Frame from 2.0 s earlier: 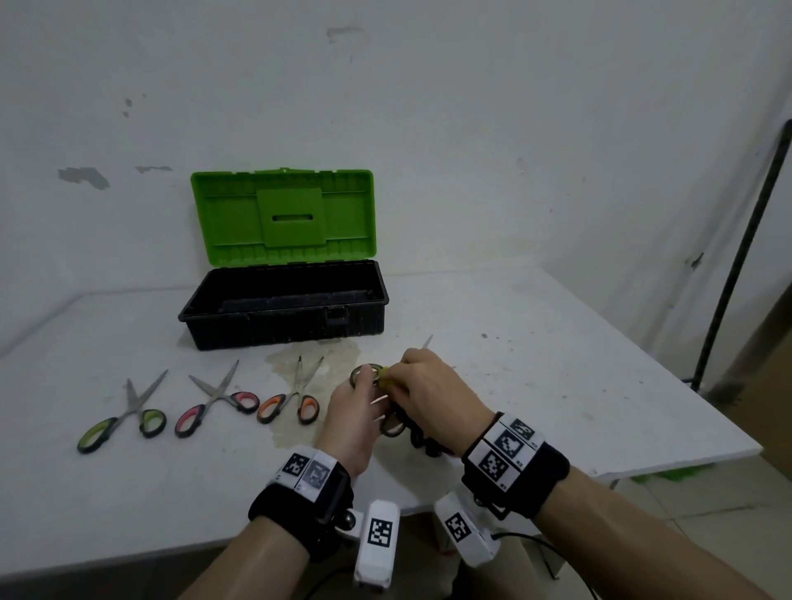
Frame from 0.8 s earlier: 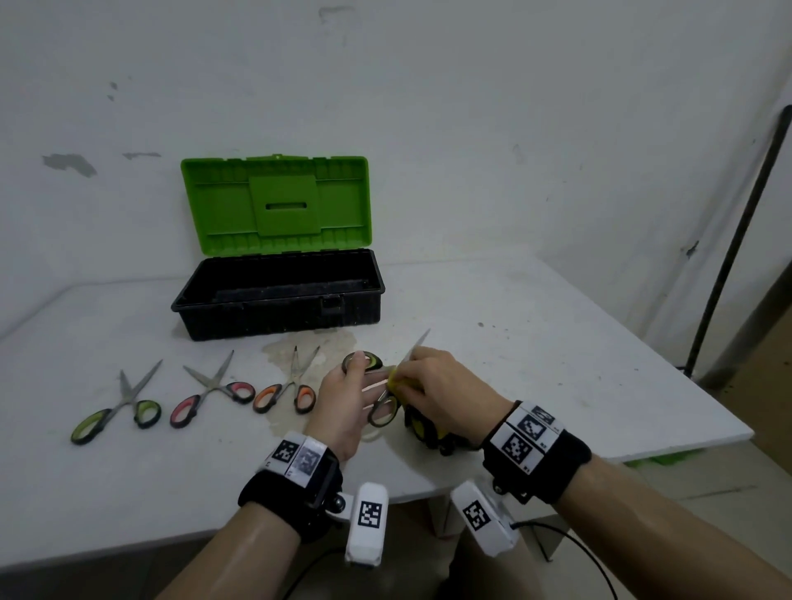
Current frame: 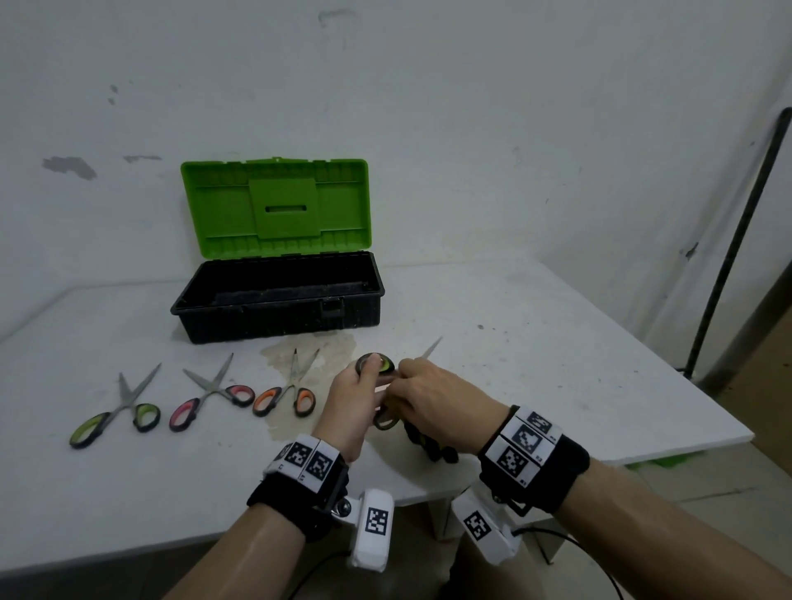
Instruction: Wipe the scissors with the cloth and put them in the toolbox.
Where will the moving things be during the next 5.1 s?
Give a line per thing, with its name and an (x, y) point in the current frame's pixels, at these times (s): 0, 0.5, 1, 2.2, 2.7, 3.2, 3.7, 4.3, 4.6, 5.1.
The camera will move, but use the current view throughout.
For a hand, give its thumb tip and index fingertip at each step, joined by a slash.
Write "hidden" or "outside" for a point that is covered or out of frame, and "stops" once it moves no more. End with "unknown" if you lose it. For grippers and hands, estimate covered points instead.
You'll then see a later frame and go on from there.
green-handled scissors: (390, 381) (392, 378) (396, 385) (400, 383) (390, 354) (383, 338) (387, 338) (396, 328) (390, 327) (382, 336)
yellow and black cloth: (427, 439) (426, 430) (433, 436) (433, 432) (440, 434) (472, 363) (458, 366) (481, 357) stops
left hand: (374, 356)/(389, 362) (362, 355)/(381, 366) (373, 357)/(390, 366) (371, 359)/(388, 368) (351, 345)/(373, 352) (346, 330)/(365, 337) (353, 333)/(369, 339) (353, 334)/(364, 333) (361, 345)/(368, 344) (367, 359)/(372, 361)
right hand: (391, 395)/(395, 403) (401, 385)/(402, 392) (397, 384)/(401, 393) (411, 378)/(412, 388) (415, 390)/(411, 393) (466, 320)/(463, 322) (439, 339)/(450, 320) (417, 337)/(419, 355) (410, 332)/(412, 349) (396, 343)/(400, 348)

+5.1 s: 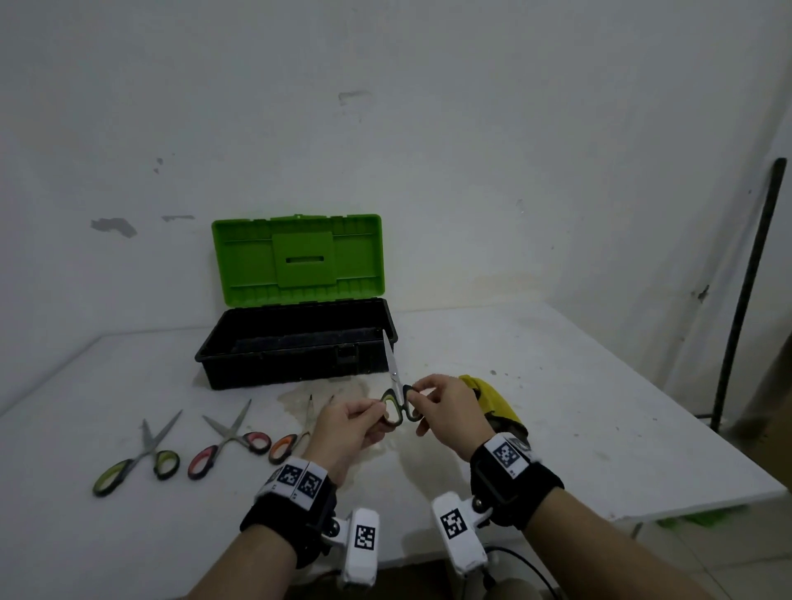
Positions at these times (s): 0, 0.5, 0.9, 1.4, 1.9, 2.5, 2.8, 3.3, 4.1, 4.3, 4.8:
green-handled scissors: (396, 384) (376, 351) (362, 314) (349, 338) hidden hidden hidden hidden hidden hidden hidden
orange-handled scissors: (302, 435) (302, 435) (302, 435) (302, 435) (302, 435) (302, 435) (302, 435) (311, 433) (356, 425) (376, 431) (399, 433)
yellow and black cloth: (495, 407) (495, 407) (495, 407) (495, 407) (495, 407) (495, 407) (495, 407) (476, 410) (440, 428) (453, 440) (436, 458)
left hand: (381, 407)/(387, 408) (367, 370)/(372, 376) (264, 306)/(260, 307) (207, 333)/(219, 340) (217, 332)/(221, 342) (287, 390)/(282, 388) (298, 433)/(288, 428) (294, 442)/(283, 449) (347, 429)/(346, 442) (375, 436)/(376, 445) (412, 440)/(410, 453)
right hand: (410, 391)/(414, 395) (376, 376)/(400, 390) (358, 326)/(379, 336) (345, 340)/(361, 337) (352, 337)/(361, 336) (429, 368)/(431, 373) (500, 398)/(489, 396) (489, 400)/(487, 402) (442, 375)/(438, 382) (447, 388)/(438, 385) (411, 407)/(417, 402)

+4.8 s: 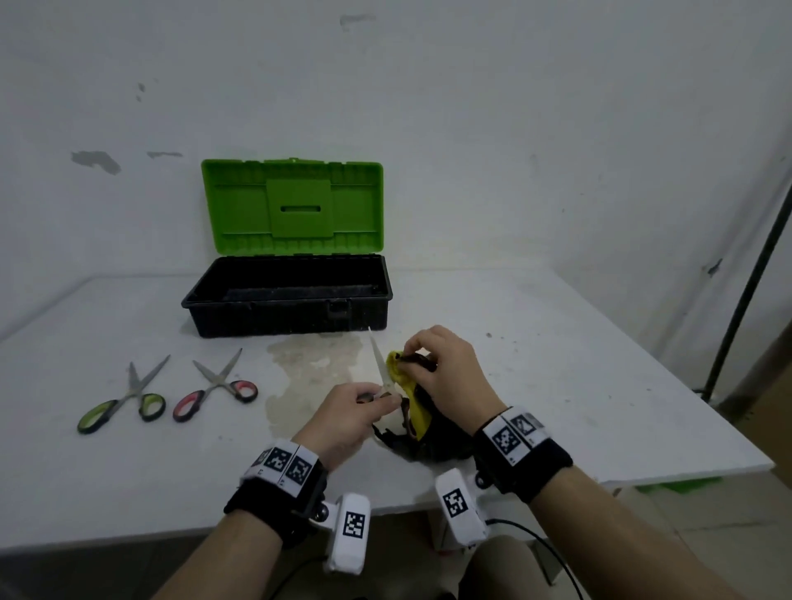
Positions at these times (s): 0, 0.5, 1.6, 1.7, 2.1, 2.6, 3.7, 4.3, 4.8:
yellow and black cloth: (423, 414) (430, 420) (443, 418) (446, 414) (448, 414) (450, 414) (449, 418) (442, 427) (438, 428)
left hand: (400, 396)/(397, 408) (408, 398)/(405, 406) (415, 402)/(397, 403) (413, 404)/(398, 414) (414, 409)/(394, 420) (409, 406)/(384, 422) (389, 406)/(382, 415) (372, 387)/(375, 383) (358, 361)/(367, 367)
right hand: (401, 363)/(408, 358) (410, 377)/(408, 367) (428, 357)/(423, 359) (430, 353)/(425, 353) (434, 350)/(431, 355) (437, 346)/(437, 352) (437, 349)/(432, 351) (424, 364)/(418, 367) (415, 366)/(408, 368)

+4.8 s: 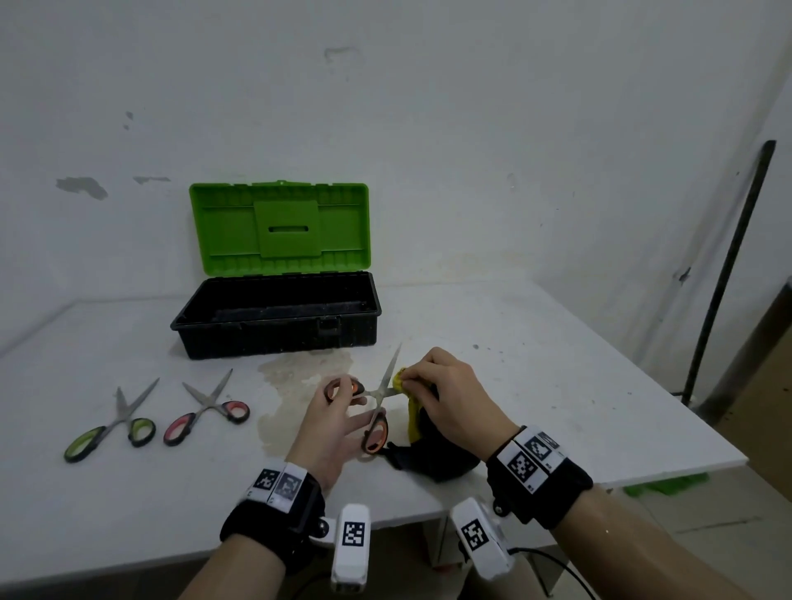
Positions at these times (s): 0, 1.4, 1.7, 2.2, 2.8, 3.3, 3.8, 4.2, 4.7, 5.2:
orange-handled scissors: (377, 396) (369, 407) (374, 409) (374, 408) (373, 407) (368, 410) stops
yellow and black cloth: (429, 439) (413, 444) (426, 427) (422, 429) (403, 442) (402, 448) (403, 455) (404, 456) (407, 447) (401, 455)
left hand: (350, 377)/(358, 382) (367, 384)/(373, 399) (369, 388)/(372, 406) (370, 387)/(374, 406) (367, 384)/(374, 404) (354, 387)/(368, 397) (350, 387)/(375, 399) (355, 385)/(380, 395) (346, 386)/(373, 395) (348, 384)/(375, 397)
right hand: (405, 379)/(399, 381) (393, 388)/(390, 390) (427, 355)/(423, 358) (425, 355)/(420, 356) (393, 387)/(389, 391) (385, 400)/(379, 401) (384, 407)/(378, 412) (385, 410)/(379, 413) (388, 391)/(386, 399) (385, 422)/(378, 419)

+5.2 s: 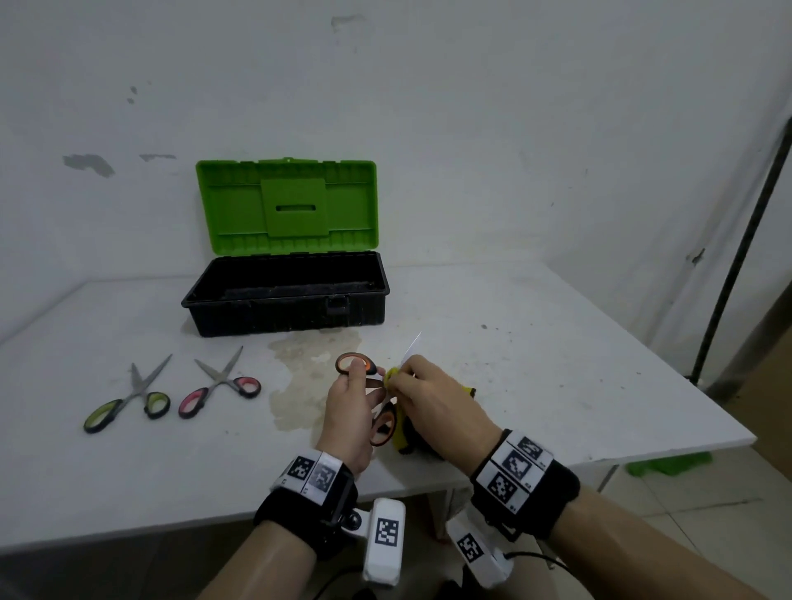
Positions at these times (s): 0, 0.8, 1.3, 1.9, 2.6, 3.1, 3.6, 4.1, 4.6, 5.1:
orange-handled scissors: (381, 390) (386, 388) (382, 406) (376, 396) (379, 392) (375, 393) (369, 375) (346, 364) (368, 374) (386, 377)
yellow and black cloth: (411, 429) (416, 438) (415, 434) (412, 429) (413, 431) (428, 425) (434, 416) (428, 406) (424, 412) (438, 404)
left hand: (358, 360)/(385, 374) (364, 360)/(388, 374) (365, 381)/(383, 391) (358, 368)/(381, 384) (367, 366)/(384, 388) (359, 357)/(366, 381) (363, 381)/(373, 364) (339, 368)/(345, 372) (375, 378)/(361, 386) (386, 378)/(378, 389)
right hand: (396, 397)/(389, 394) (399, 428)/(387, 426) (399, 401)/(392, 402) (385, 389)/(380, 388) (387, 405)/(378, 404) (417, 376)/(411, 380) (428, 360)/(420, 359) (415, 358)/(414, 339) (394, 359)/(392, 352) (419, 330)/(415, 328)

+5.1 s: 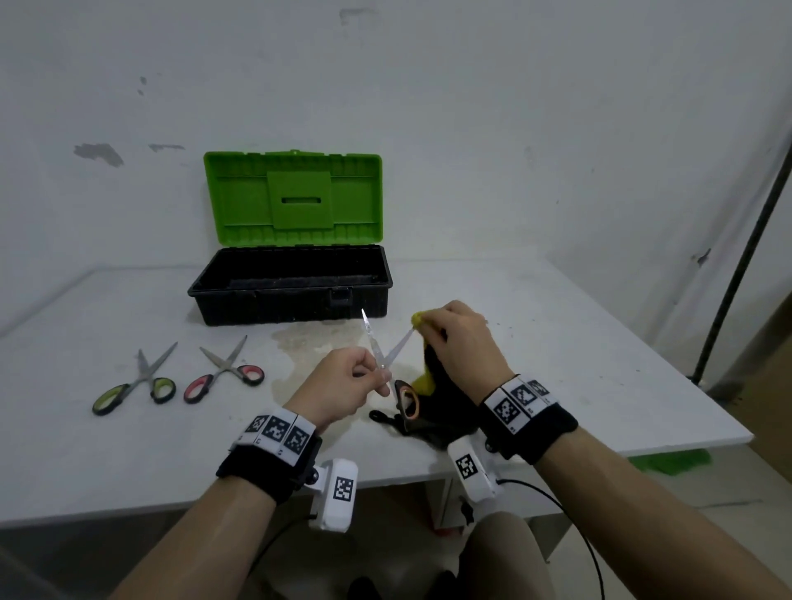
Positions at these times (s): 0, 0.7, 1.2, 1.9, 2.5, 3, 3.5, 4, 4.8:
orange-handled scissors: (386, 367) (387, 372) (389, 376) (389, 373) (392, 374) (387, 385) (377, 365) (389, 355) (391, 350)
yellow and black cloth: (437, 395) (430, 410) (429, 414) (443, 396) (429, 417) (448, 397) (442, 401) (434, 407) (427, 411)
left hand: (387, 369)/(378, 379) (384, 372)/(377, 379) (391, 380)/(382, 386) (387, 378)/(378, 385) (393, 383)/(382, 390) (376, 397)/(376, 391) (368, 373)/(364, 366) (380, 363)/(373, 353) (386, 350)/(376, 351)
right hand: (420, 322)/(416, 320) (393, 361)/(389, 359) (397, 355)/(397, 365) (426, 323)/(425, 323) (395, 363)/(396, 367) (436, 325)/(434, 328) (426, 334)/(422, 335) (410, 344)/(404, 345) (404, 356)/(397, 360)

